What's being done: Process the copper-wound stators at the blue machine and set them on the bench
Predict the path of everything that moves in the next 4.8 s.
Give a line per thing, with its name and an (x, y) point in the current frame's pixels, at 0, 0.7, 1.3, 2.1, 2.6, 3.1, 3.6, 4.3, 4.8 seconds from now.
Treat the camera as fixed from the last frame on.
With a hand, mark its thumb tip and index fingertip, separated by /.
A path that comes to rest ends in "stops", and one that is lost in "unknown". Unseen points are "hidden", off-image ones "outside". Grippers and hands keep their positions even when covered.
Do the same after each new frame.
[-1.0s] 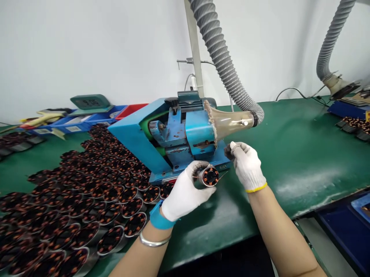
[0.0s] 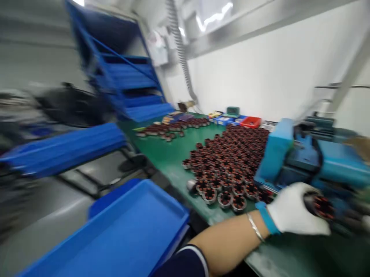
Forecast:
copper-wound stator: (319, 206) (329, 223) (334, 197) (331, 198) (321, 208) (326, 193) (326, 217) (320, 195) (327, 194)
left hand: (328, 232)/(328, 201) (338, 238)/(332, 213) (355, 215)/(332, 190) (346, 217)/(330, 192) (329, 220)/(319, 195) (339, 208)/(323, 187) (334, 230)/(325, 204) (330, 207)/(320, 187) (337, 207)/(324, 187)
right hand: (302, 193)/(303, 185) outside (330, 201)/(330, 189) (329, 206)/(329, 190) (335, 211)/(328, 199) (325, 195)/(323, 185) (349, 210)/(334, 208) (317, 197)/(319, 187) (332, 198)/(324, 187)

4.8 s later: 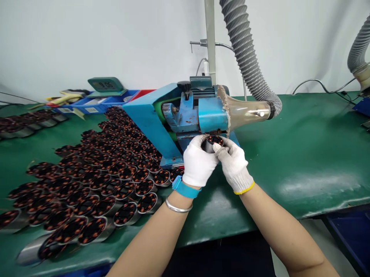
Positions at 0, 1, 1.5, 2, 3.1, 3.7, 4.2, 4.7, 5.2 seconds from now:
copper-wound stator: (213, 143) (164, 170) outside hidden hidden hidden hidden hidden hidden
copper-wound stator: (39, 251) (39, 251) (39, 251) (25, 256) (207, 164) (218, 145) (218, 139) (219, 142) (203, 152)
left hand: (221, 149)/(212, 138) (143, 165)/(172, 156) outside (41, 243)/(25, 229) (187, 152)/(184, 158) (224, 147)/(218, 141) (222, 142)/(218, 138) (223, 148)/(218, 140) (212, 164)/(207, 139)
right hand: (213, 145)/(212, 139) (216, 164)/(212, 154) unknown

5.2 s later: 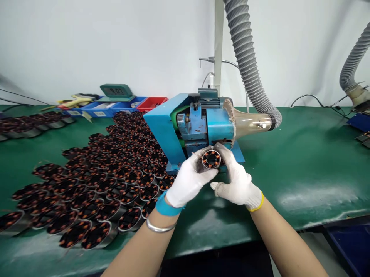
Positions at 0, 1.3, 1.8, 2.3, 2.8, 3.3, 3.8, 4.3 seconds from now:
copper-wound stator: (210, 159) (220, 162) (225, 161) (230, 161) (236, 151) (239, 150) (239, 163) (227, 160)
left hand: (219, 170)/(213, 147) (225, 168)/(215, 154) (224, 166)/(217, 153) (223, 165)/(217, 152) (233, 158)/(223, 148) (232, 156)/(221, 147) (229, 168)/(220, 154) (225, 166)/(211, 151)
right hand: (212, 182)/(214, 146) (218, 164)/(223, 154) (217, 164)/(224, 149) (219, 162)/(220, 149) (219, 154)/(223, 143) (220, 154)/(224, 141) (225, 159)/(226, 152) (223, 157)/(222, 153)

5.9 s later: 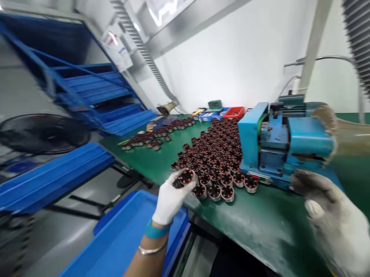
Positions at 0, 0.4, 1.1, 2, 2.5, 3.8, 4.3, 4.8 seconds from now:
copper-wound stator: (184, 179) (145, 159) stops
copper-wound stator: (176, 166) (176, 166) hidden (298, 181) (303, 165) (289, 178) (296, 186) (300, 171)
left hand: (194, 182)/(188, 172) (167, 168)/(159, 166) unknown

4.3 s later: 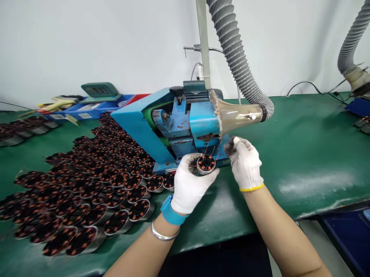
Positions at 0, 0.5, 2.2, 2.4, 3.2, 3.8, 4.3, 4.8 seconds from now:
copper-wound stator: (206, 165) (206, 151) (202, 154) (206, 148) (211, 155) outside hidden hidden
copper-wound stator: (86, 241) (86, 241) (86, 241) (86, 241) (86, 241) (86, 241) (86, 241) (93, 237)
left hand: (217, 168)/(201, 156) (215, 154)/(206, 145) (213, 160)/(198, 148) (216, 156)/(202, 144) (217, 161)/(204, 148) outside (21, 247)/outside (95, 246)/(87, 234)
right hand: (229, 142)/(229, 143) (201, 156)/(204, 144) (196, 166)/(203, 145) (198, 157)/(205, 141) (202, 162)/(211, 145) unknown

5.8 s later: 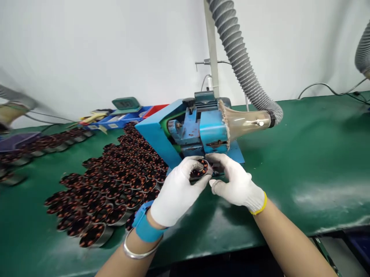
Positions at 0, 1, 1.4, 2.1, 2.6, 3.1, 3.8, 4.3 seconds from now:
copper-wound stator: (199, 170) (200, 177) (195, 169) (216, 152) (217, 152) (205, 167) stops
left hand: (207, 175)/(205, 169) (212, 177)/(202, 164) (208, 167)/(200, 160) (218, 159)/(213, 147) (220, 160)/(213, 148) (212, 178)/(205, 156) (210, 178)/(199, 160) (210, 176)/(199, 158)
right hand: (209, 182)/(206, 157) (211, 165)/(212, 168) (205, 191)/(205, 163) (215, 158)/(217, 148) (216, 160)/(218, 149) (205, 179)/(205, 157) (219, 157)/(223, 166) (212, 168)/(217, 171)

